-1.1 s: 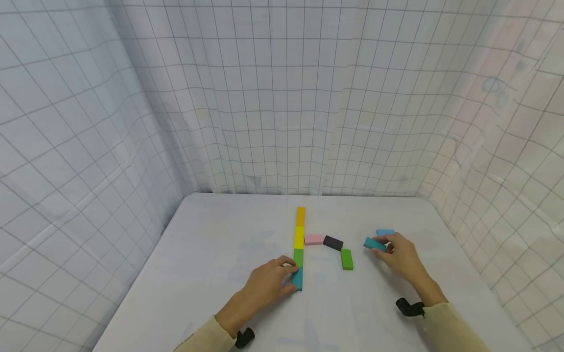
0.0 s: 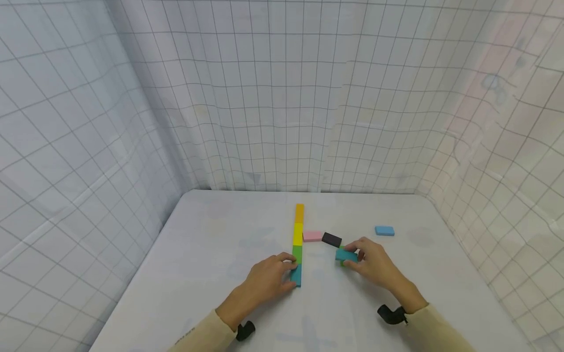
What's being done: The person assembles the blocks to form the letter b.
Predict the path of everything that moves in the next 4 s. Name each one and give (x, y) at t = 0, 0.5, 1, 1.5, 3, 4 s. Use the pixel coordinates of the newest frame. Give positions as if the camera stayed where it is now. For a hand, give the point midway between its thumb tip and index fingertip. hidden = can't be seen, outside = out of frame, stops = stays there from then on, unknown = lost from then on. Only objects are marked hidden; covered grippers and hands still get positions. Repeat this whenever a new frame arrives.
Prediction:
teal block: (347, 256) (335, 264) (320, 275) (314, 279) stops
right hand: (335, 256) (322, 265) (308, 276) (302, 279) (301, 281) (317, 261)

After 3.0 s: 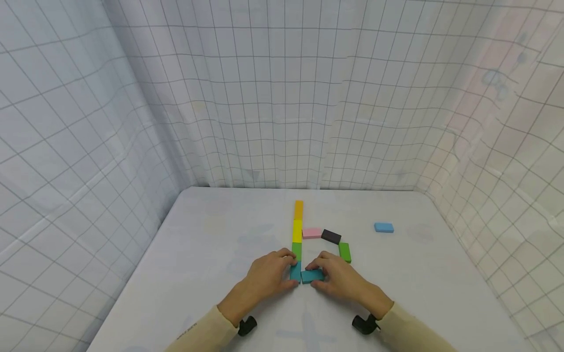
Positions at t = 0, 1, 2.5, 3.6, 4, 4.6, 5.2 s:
right hand: (300, 278) (316, 258) (368, 228) stops

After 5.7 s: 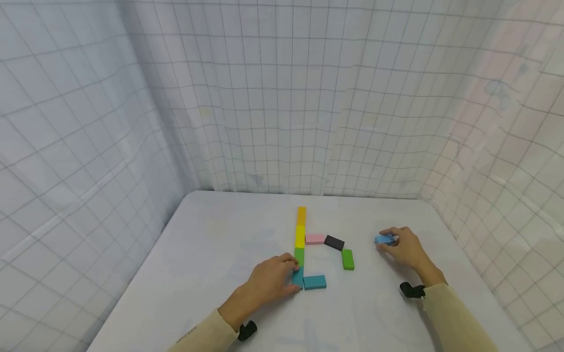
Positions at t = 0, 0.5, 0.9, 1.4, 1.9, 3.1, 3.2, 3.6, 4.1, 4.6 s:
light blue block: (384, 240) (380, 241) (378, 240) (372, 245) (364, 254) (350, 267) (348, 268) (344, 273) (341, 276) (341, 277)
right hand: (370, 241) (366, 242) (363, 243) (357, 247) (348, 256) (333, 271) (333, 273) (329, 278) stops

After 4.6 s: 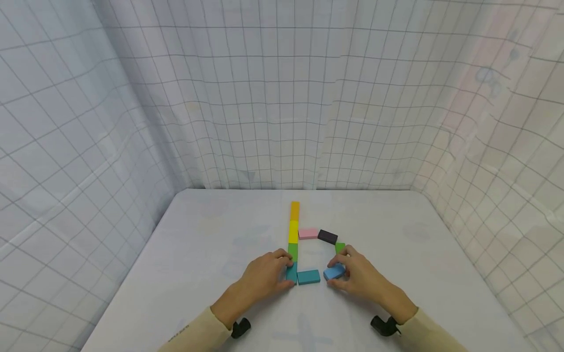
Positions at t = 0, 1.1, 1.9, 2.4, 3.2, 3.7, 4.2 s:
right hand: (319, 276) (319, 274) (318, 272) (332, 257) stops

